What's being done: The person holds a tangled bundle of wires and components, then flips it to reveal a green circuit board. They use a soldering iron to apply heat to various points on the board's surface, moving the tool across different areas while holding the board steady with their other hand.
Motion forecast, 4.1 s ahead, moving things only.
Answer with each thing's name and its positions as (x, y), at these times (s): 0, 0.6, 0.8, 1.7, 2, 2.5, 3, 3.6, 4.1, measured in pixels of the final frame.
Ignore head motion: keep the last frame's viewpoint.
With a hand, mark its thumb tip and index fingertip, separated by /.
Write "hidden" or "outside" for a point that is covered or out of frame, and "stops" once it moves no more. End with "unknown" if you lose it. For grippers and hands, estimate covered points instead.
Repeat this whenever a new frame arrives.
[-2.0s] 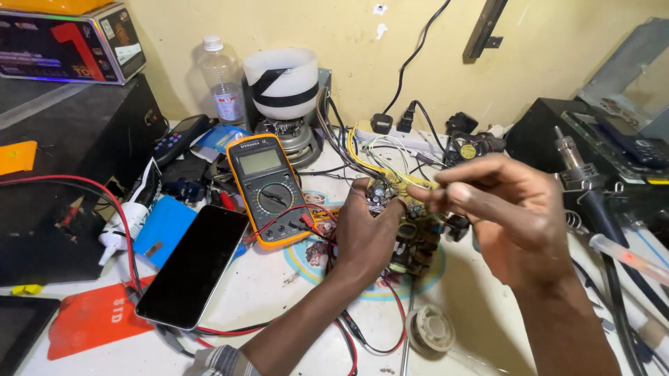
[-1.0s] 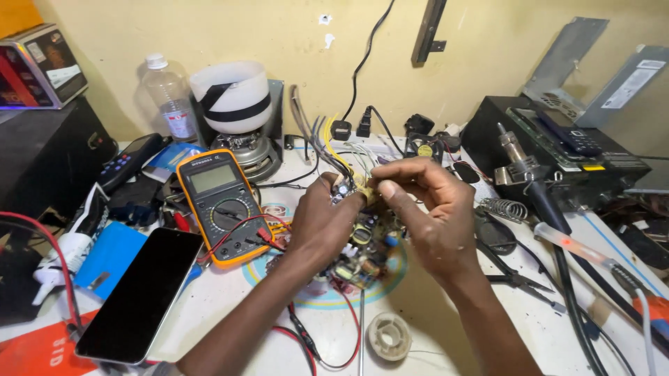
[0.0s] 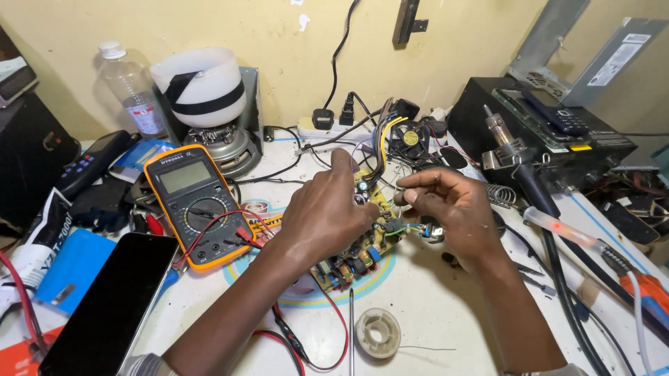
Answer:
small dark component with wire leads: (399, 196) (398, 193) (401, 194) (405, 195) (401, 192) (405, 197) (380, 203) hidden hidden
left hand: (360, 203)/(350, 172) (363, 206)/(355, 169) (364, 206)/(356, 170) (365, 209)/(362, 171) (365, 208)/(361, 173) (365, 208)/(362, 172) (370, 206)/(363, 172) stops
right hand: (403, 194)/(400, 181) (406, 196)/(402, 180) (406, 198)/(406, 181) (410, 192)/(412, 179) (411, 194)/(413, 180) (410, 190)/(408, 181) (387, 207)/(385, 191) stops

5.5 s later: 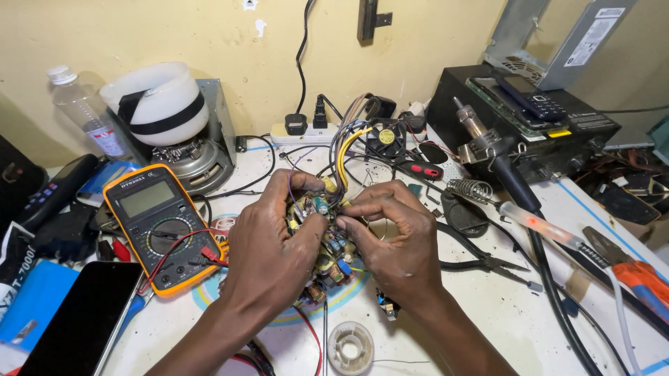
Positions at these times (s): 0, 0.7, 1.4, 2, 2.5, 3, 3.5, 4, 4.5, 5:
left hand: (311, 217)/(319, 194) (311, 222)/(320, 195) (308, 226)/(315, 201) (309, 227)/(317, 203) (307, 227)/(316, 203) (308, 229)/(316, 201) (307, 230)/(316, 202) (310, 232)/(318, 204) (309, 232)/(317, 203) (326, 233)/(321, 204)
right hand: (339, 219)/(345, 211) (344, 222)/(353, 217) (346, 223)/(352, 220) (346, 223)/(351, 221) (343, 224)/(348, 217) (348, 226)/(348, 218) (349, 223)/(355, 223) (352, 224)/(358, 226) (351, 224)/(353, 219) (352, 226)/(353, 218)

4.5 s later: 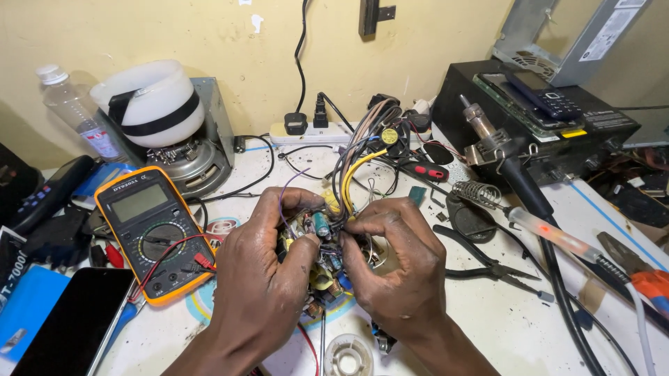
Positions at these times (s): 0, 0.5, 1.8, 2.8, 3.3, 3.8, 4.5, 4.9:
circuit board with attached wires: (328, 261) (333, 260) (323, 265) (318, 269) (338, 258) (311, 254) (292, 262) (298, 258)
left hand: (303, 241)/(313, 209) (321, 243)/(316, 211) (298, 233)/(311, 202) (281, 231)/(291, 204) (373, 313)/(334, 239) (352, 302)/(300, 230) (274, 280)/(256, 248) (274, 277)/(263, 246)
right hand: (349, 232)/(350, 228) (350, 235)/(350, 227) (346, 231)/(351, 219) (352, 226)/(352, 210) (359, 226)/(360, 209) (354, 243)/(346, 211) (334, 241)/(335, 210) (334, 254)/(340, 215)

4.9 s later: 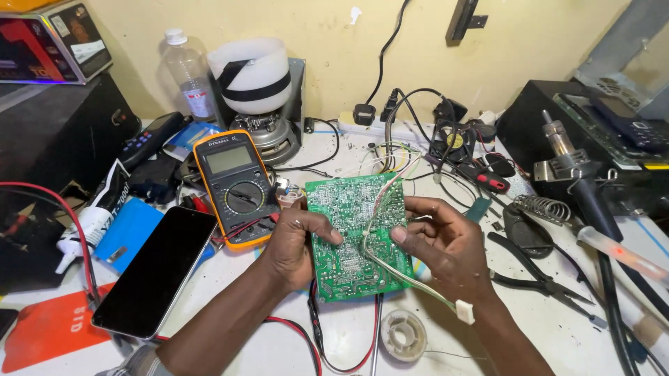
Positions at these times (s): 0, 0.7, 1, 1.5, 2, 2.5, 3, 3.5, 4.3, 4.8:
circuit board with attached wires: (359, 236) (388, 230) (399, 242) (406, 255) (403, 233) (400, 222) stops
soldering iron with clear handle: (612, 249) (612, 249) (612, 249) (628, 261) (660, 316) (520, 191) (539, 271) (542, 300) (609, 367) (532, 347)
green-backed sandpaper scrap: (477, 210) (477, 210) (477, 210) (477, 210) (477, 210) (484, 248) (474, 324) (483, 307) (460, 304) (449, 305)
left hand: (333, 250)/(325, 220) (406, 262)/(397, 198) (406, 274)/(396, 195) (415, 309)/(392, 244) (377, 275)/(350, 271) (360, 271)/(355, 226) (450, 309)/(470, 280) (462, 289)/(471, 274) (443, 283)/(428, 294) (398, 286)/(430, 291)
right hand: (396, 238)/(405, 205) (414, 227)/(424, 195) (447, 235)/(456, 199) (628, 264)/(618, 278) (644, 288)/outside (497, 226)/(495, 182) (492, 301)/(506, 292) (487, 327)/(514, 307) (639, 375)/(616, 362) (510, 332)/(514, 355)

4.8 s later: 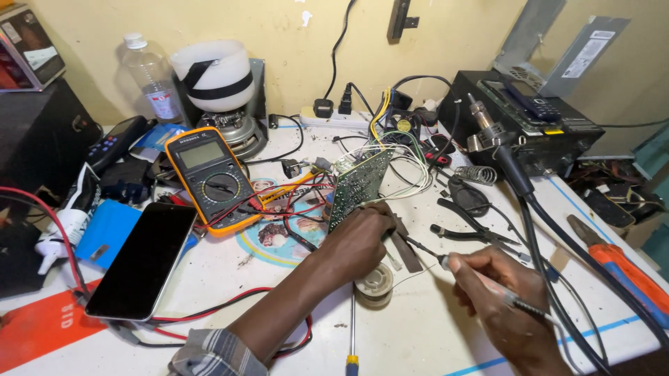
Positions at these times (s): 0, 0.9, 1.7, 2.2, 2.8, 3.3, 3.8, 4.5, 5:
circuit board with attached wires: (359, 186) (359, 186) (359, 186) (359, 186) (359, 186) (359, 186) (363, 184) (374, 166) (360, 181)
soldering iron with clear handle: (470, 274) (546, 306) (510, 275) (523, 208) (512, 222) (464, 157) (435, 139) (446, 143) (443, 144)
spool of solder wire: (373, 282) (382, 297) (367, 269) hidden hidden (290, 163) (329, 183) (382, 209) (291, 186)
green-backed sandpaper scrap: (406, 251) (465, 222) stops
left hand: (364, 244)/(391, 246) (401, 341)/(401, 281) (414, 274)/(401, 279) (381, 176)/(398, 178) (300, 85)/(282, 96) (324, 153)/(328, 152) (424, 242)/(413, 241) (422, 195)/(420, 203) (313, 137)/(306, 157)
right hand: (452, 261)/(456, 279) (554, 306)/(538, 284) (464, 275)/(487, 247) (506, 191)/(509, 171) (496, 205)/(492, 192) (429, 161)/(439, 128) (394, 153)/(414, 120) (419, 156)/(425, 129) (420, 154)/(424, 127)

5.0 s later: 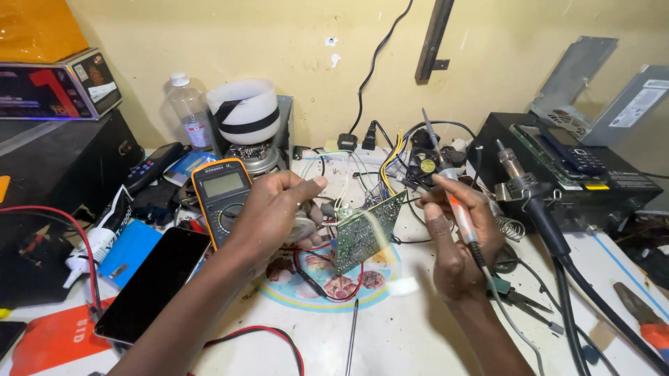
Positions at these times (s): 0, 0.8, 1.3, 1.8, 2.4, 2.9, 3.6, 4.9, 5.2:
circuit board with attached wires: (368, 230) (369, 234) (368, 236) (373, 234) (345, 221) (339, 217) stops
soldering iron with clear handle: (456, 204) (424, 201) (422, 199) (416, 202) (393, 195) (385, 194) (444, 195) (430, 230) (428, 230)
spool of solder wire: (300, 227) (275, 239) (255, 250) hidden hidden hidden hidden hidden hidden
left hand: (323, 182)/(317, 200) (339, 293)/(332, 295) (306, 254)/(331, 220) (375, 211)/(378, 204) (341, 177)/(348, 186) (344, 174)/(335, 190) (327, 170)/(312, 177) (320, 173)/(311, 180) (321, 174)/(312, 181)
right hand: (433, 208)/(439, 180) (391, 224)/(408, 184) (377, 226)/(404, 184) (378, 217)/(402, 182) (366, 224)/(377, 182) (364, 220)/(372, 182) (464, 205)/(451, 169) (435, 225)/(431, 226) (433, 225)/(429, 223)

